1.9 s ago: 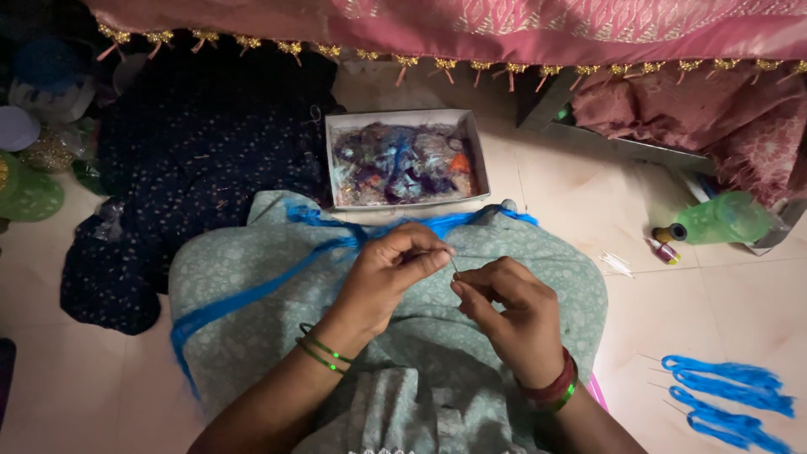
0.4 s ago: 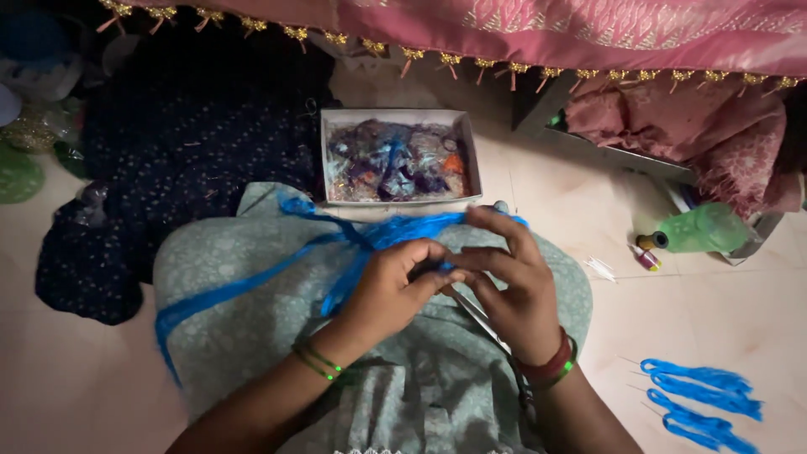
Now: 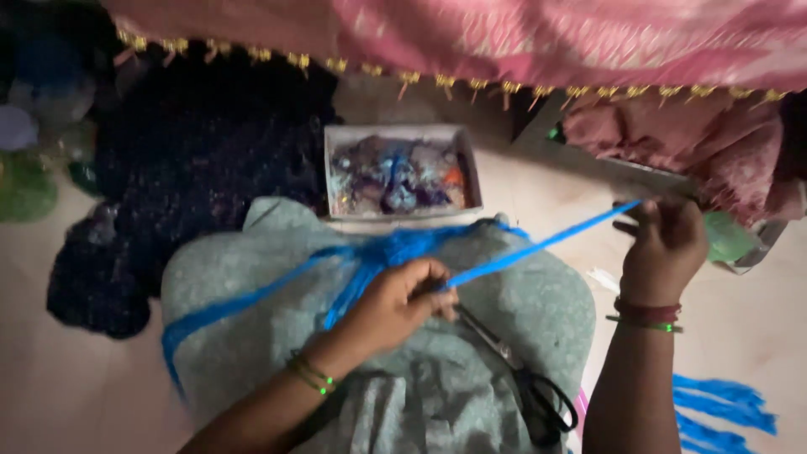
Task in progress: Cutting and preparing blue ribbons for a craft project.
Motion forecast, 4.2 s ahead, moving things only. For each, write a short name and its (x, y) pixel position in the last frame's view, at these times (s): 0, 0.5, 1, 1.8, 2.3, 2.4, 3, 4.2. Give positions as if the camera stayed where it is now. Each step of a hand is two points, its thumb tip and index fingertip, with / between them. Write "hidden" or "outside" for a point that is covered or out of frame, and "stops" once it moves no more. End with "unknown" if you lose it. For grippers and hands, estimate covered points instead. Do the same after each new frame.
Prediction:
needle threaded with blue silk strands: (536, 247) (390, 194) (437, 171) (762, 335) outside outside hidden hidden
left hand: (448, 296)/(448, 290) (380, 127)/(389, 150) (492, 92)/(496, 106) (406, 258)/(404, 272) (400, 271)/(401, 280) (396, 277)/(398, 285) outside outside
right hand: (640, 204)/(643, 205) (426, 272)/(419, 269) (507, 144)/(509, 120) outside outside outside (670, 338)/(673, 330) (618, 288)/(622, 276)

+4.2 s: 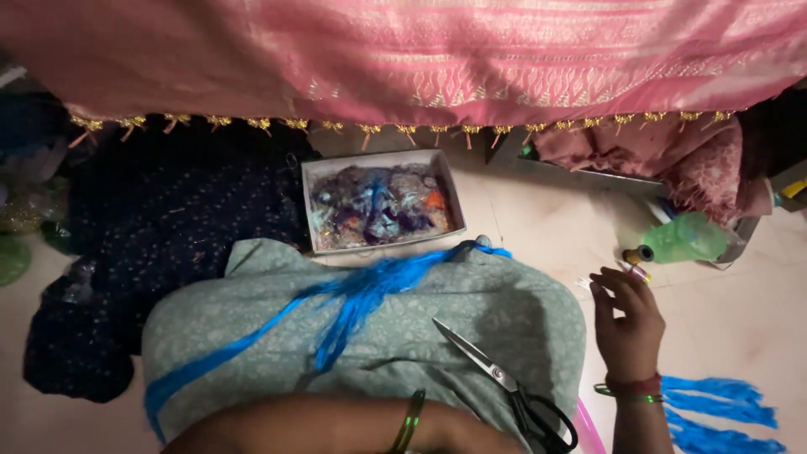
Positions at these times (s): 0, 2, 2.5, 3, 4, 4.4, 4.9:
long thin blue silk strand: (227, 351) (227, 351) (227, 351) (227, 351) (227, 351) (227, 351) (260, 342)
right hand: (595, 285)/(598, 274) (581, 269)/(583, 259) (576, 273)/(578, 262) (573, 276)/(575, 263) (509, 276)/(507, 264) (418, 298)/(405, 281) (382, 305)/(365, 291)

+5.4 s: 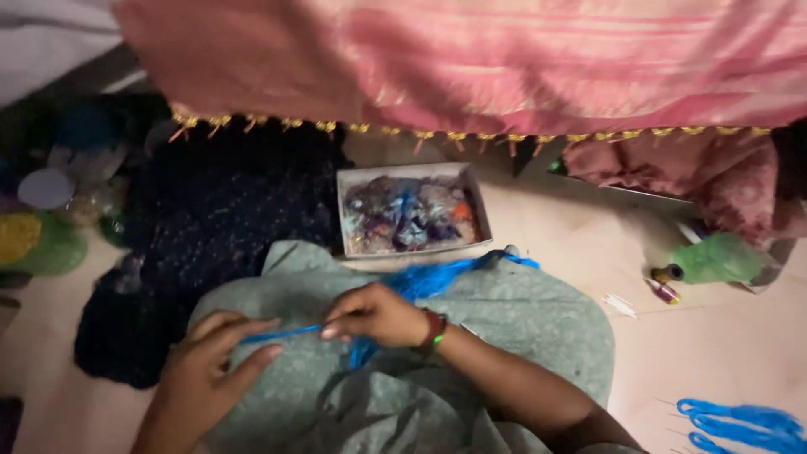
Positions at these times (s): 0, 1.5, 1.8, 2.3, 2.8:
long thin blue silk strand: (277, 334) (270, 332) (269, 363) (296, 321) (264, 332)
left hand: (274, 345)/(273, 321) (162, 421)/(163, 437) outside (280, 346)/(283, 336) (329, 334)/(331, 325)
right hand: (333, 334)/(330, 332) (369, 258)/(365, 259) (360, 270)/(357, 271) (460, 230)/(449, 219) (522, 263)/(516, 252)

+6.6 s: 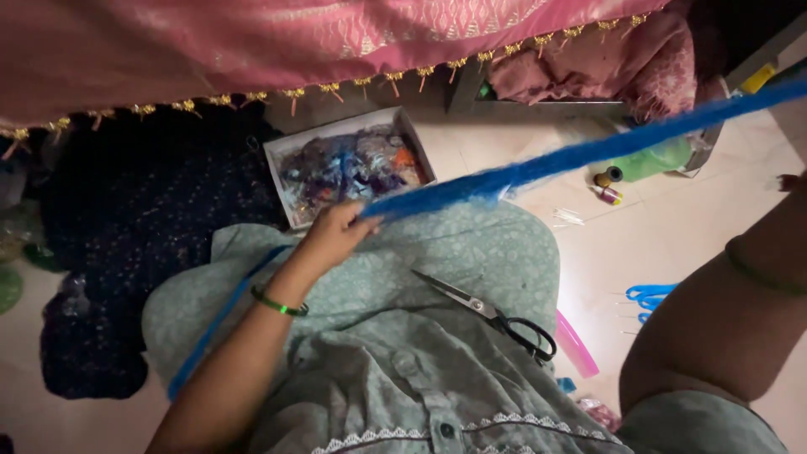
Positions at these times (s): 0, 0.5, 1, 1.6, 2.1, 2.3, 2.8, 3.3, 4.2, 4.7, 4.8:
thick blue silk thread bundle: (555, 161) (606, 144) (591, 153) (441, 243) (423, 244) (422, 243) (426, 242) (372, 246) (419, 222) (437, 223) (445, 220)
left hand: (376, 220)/(374, 223) (365, 211)/(340, 164) (465, 218)/(476, 192) (383, 238)/(373, 243) (358, 265)/(348, 257) (357, 262)/(347, 254) (364, 257)/(355, 254) (332, 241)/(322, 224) (398, 221)/(397, 210) (411, 212)/(402, 206) (423, 217)/(416, 214)

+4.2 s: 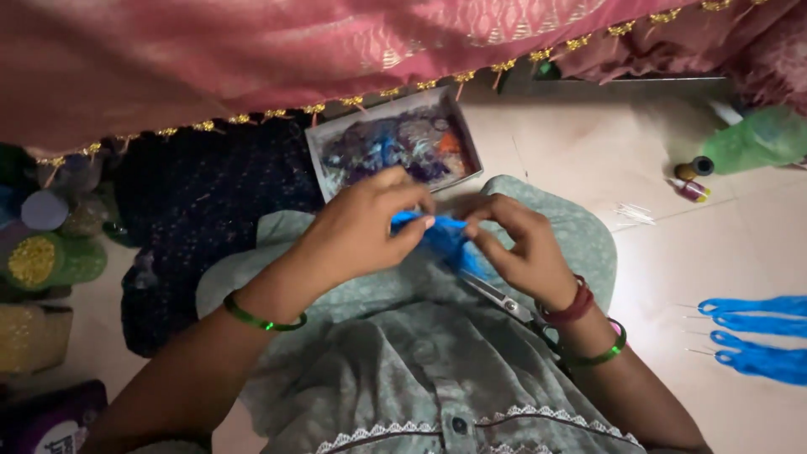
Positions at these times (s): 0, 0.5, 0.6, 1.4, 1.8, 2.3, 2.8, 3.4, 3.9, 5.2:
thick blue silk thread bundle: (444, 235) (467, 230) (476, 227) (432, 258) (424, 254) (463, 239) (431, 242) (476, 250) (442, 257) (441, 264)
left hand: (426, 225)/(426, 212) (442, 214)/(433, 206) (455, 218)/(448, 213) (434, 240)/(429, 235) (390, 193)/(391, 185) (426, 229)/(422, 217) (468, 256)/(464, 250) (419, 226)/(420, 224) (429, 235)/(427, 240) (470, 240)/(465, 248)
right hand: (469, 232)/(468, 226) (540, 237)/(538, 224) (530, 235)/(534, 211) (479, 255)/(473, 237) (475, 255)/(469, 256) (554, 212)/(543, 218) (472, 265)/(465, 236) (552, 262)/(545, 262) (507, 247)/(503, 250) (613, 286)/(625, 257)

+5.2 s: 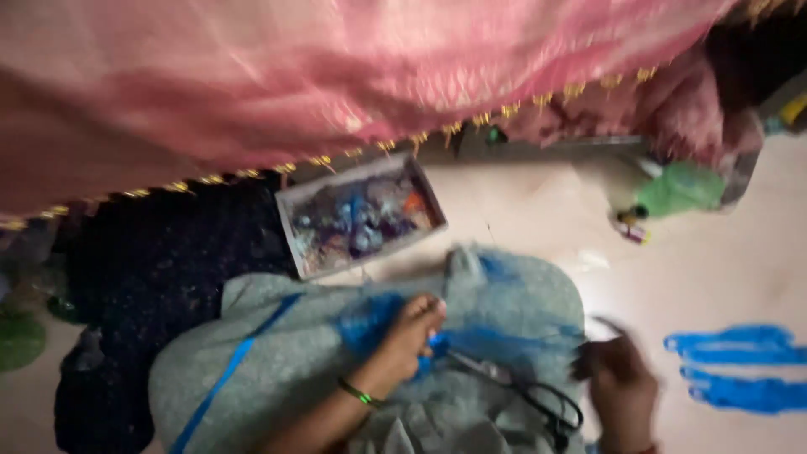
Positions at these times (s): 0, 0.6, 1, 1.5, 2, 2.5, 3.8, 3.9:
thick blue silk thread bundle: (416, 335) (387, 341) (400, 343) (376, 319) (440, 266) (468, 250) (561, 324) (536, 290)
left hand: (443, 309)/(439, 318) (424, 350)/(425, 362) (385, 316)/(388, 328) (393, 251)/(386, 263) (169, 218)/(170, 221) (200, 233)/(201, 242) (421, 372)/(416, 374) (422, 348)/(413, 344)
right hand: (579, 349)/(585, 320) (473, 333)/(462, 309) (598, 394)/(594, 378) (403, 319)/(391, 310) (655, 257)/(645, 270) (677, 253)/(666, 262) unknown

